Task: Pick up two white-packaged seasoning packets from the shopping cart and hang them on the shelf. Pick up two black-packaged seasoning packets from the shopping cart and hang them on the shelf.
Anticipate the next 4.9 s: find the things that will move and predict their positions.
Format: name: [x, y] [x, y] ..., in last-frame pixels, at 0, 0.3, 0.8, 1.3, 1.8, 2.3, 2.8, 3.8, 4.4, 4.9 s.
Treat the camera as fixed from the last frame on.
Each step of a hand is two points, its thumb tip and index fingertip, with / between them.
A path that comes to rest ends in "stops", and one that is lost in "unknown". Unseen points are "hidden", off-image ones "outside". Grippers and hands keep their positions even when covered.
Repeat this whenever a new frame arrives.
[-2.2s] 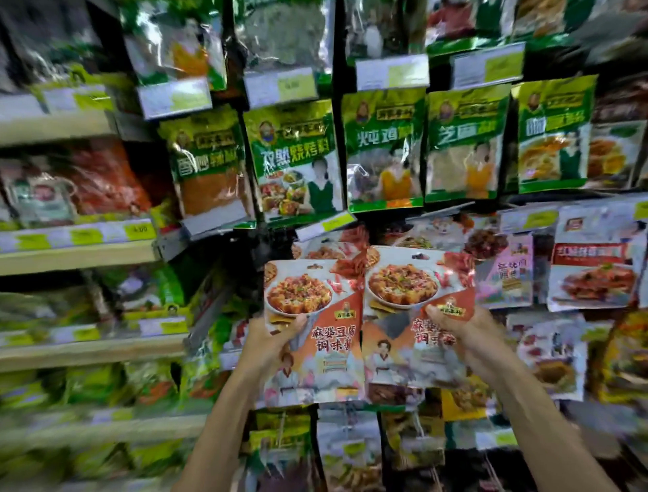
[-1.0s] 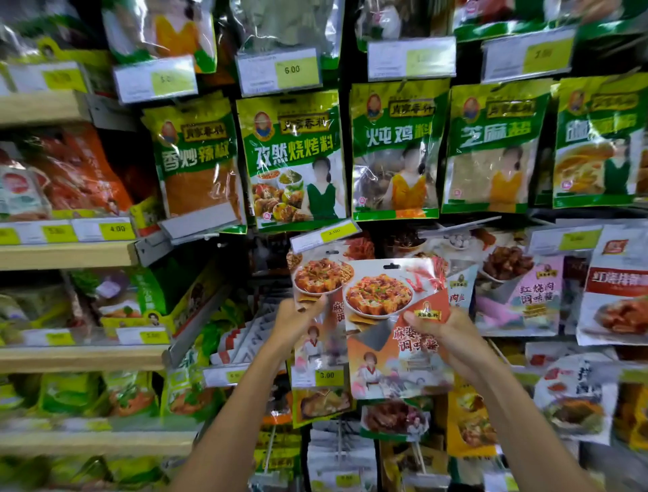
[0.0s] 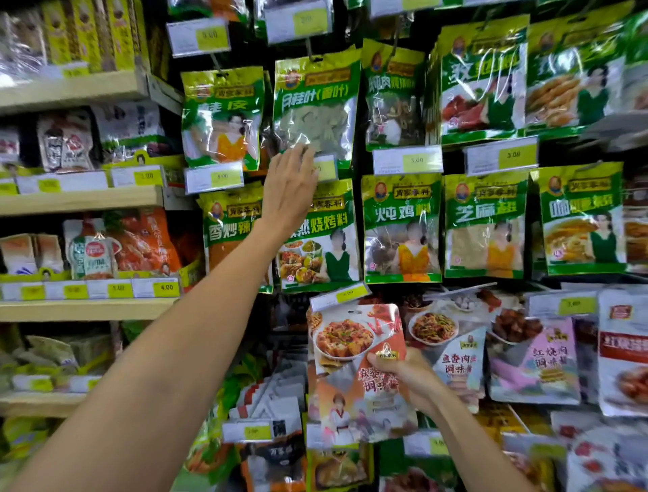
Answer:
orange-white mapo tofu seasoning packet: [362, 373] [363, 383] [350, 369] [349, 357] [348, 352] [353, 358] stops
left hand: [312, 168]/[307, 149] [310, 175]/[303, 153] [310, 172]/[304, 149] [311, 172]/[304, 147] [312, 174]/[305, 144] [348, 240]/[347, 228] [645, 481]/outside outside outside outside
right hand: [364, 361]/[367, 354] [364, 371]/[366, 363] [349, 349]/[369, 342] [351, 344]/[361, 345] [354, 342]/[367, 363] [423, 354]/[421, 349] outside unknown

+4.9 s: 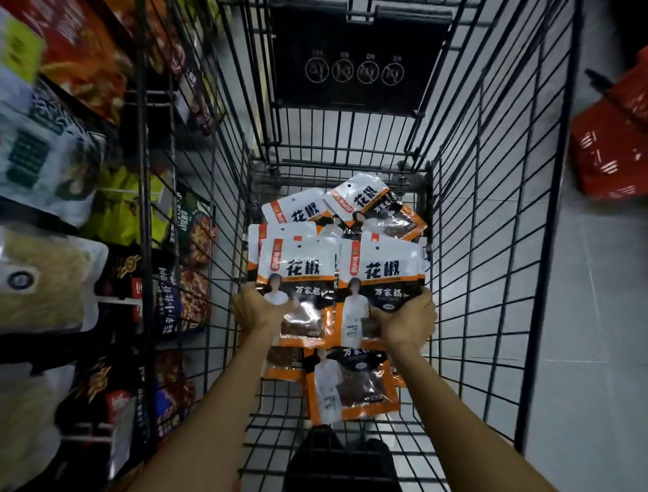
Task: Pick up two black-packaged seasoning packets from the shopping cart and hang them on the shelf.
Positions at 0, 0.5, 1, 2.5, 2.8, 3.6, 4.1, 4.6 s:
black, white and orange peppercorn packet: [297, 291] [283, 285] hidden hidden hidden hidden hidden hidden
black, white and orange peppercorn packet: [380, 293] [399, 286] hidden hidden hidden hidden hidden hidden
left hand: [298, 300]/[258, 288] [282, 291]/[257, 280] unknown
right hand: [372, 307]/[417, 293] [394, 298]/[401, 290] outside unknown

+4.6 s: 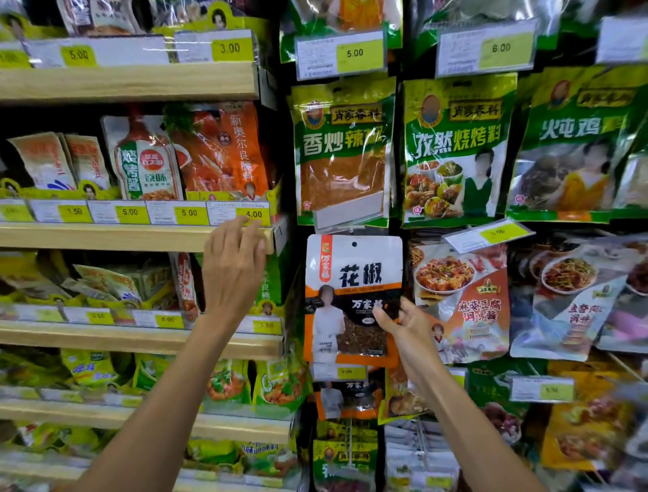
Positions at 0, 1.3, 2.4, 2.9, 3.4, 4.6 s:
black, white and orange peppercorn packet: [353, 300] [354, 275] [368, 265] stops
left hand: [256, 236]/[251, 222] [253, 241]/[250, 228] outside outside outside outside
right hand: [370, 306]/[373, 290] [367, 270]/[383, 266] outside outside outside outside

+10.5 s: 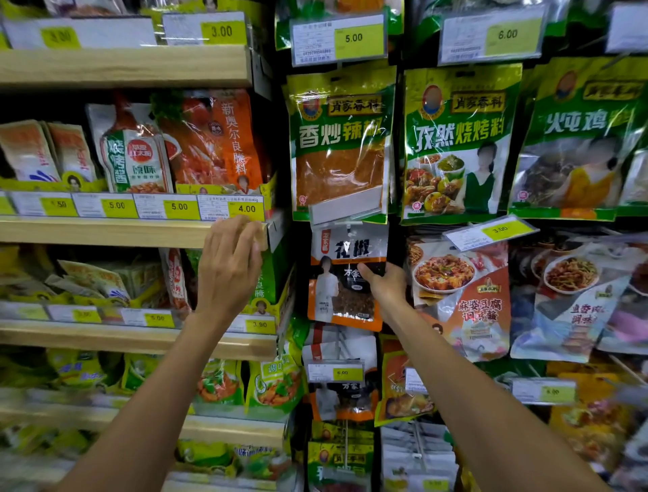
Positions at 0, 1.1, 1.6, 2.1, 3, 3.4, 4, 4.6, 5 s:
left hand: [251, 237]/[251, 222] outside outside outside outside outside outside outside outside
right hand: [359, 263]/[366, 262] outside outside outside outside outside outside outside outside

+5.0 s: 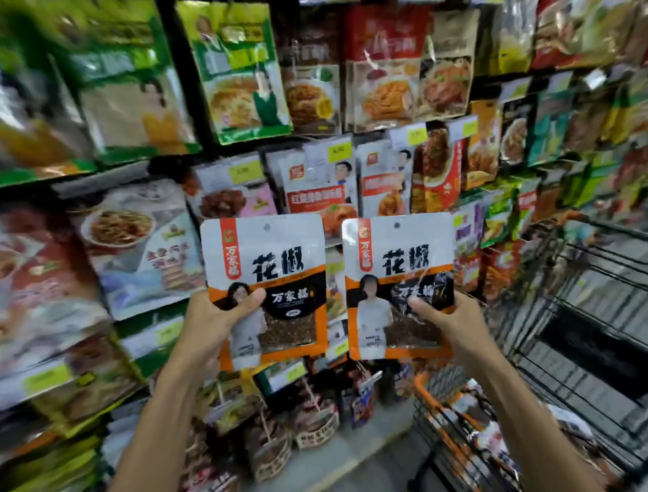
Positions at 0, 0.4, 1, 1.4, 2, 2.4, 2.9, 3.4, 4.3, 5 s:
black, white and orange peppercorn packet: [265, 291] outside outside outside outside outside outside outside outside outside
black, white and orange peppercorn packet: [399, 286] [125, 307] outside outside outside outside outside outside hidden hidden
left hand: [263, 294]/[250, 274] outside outside outside outside outside outside outside outside outside
right hand: [410, 299]/[427, 321] [126, 328]/[172, 329] outside outside outside outside outside outside outside outside

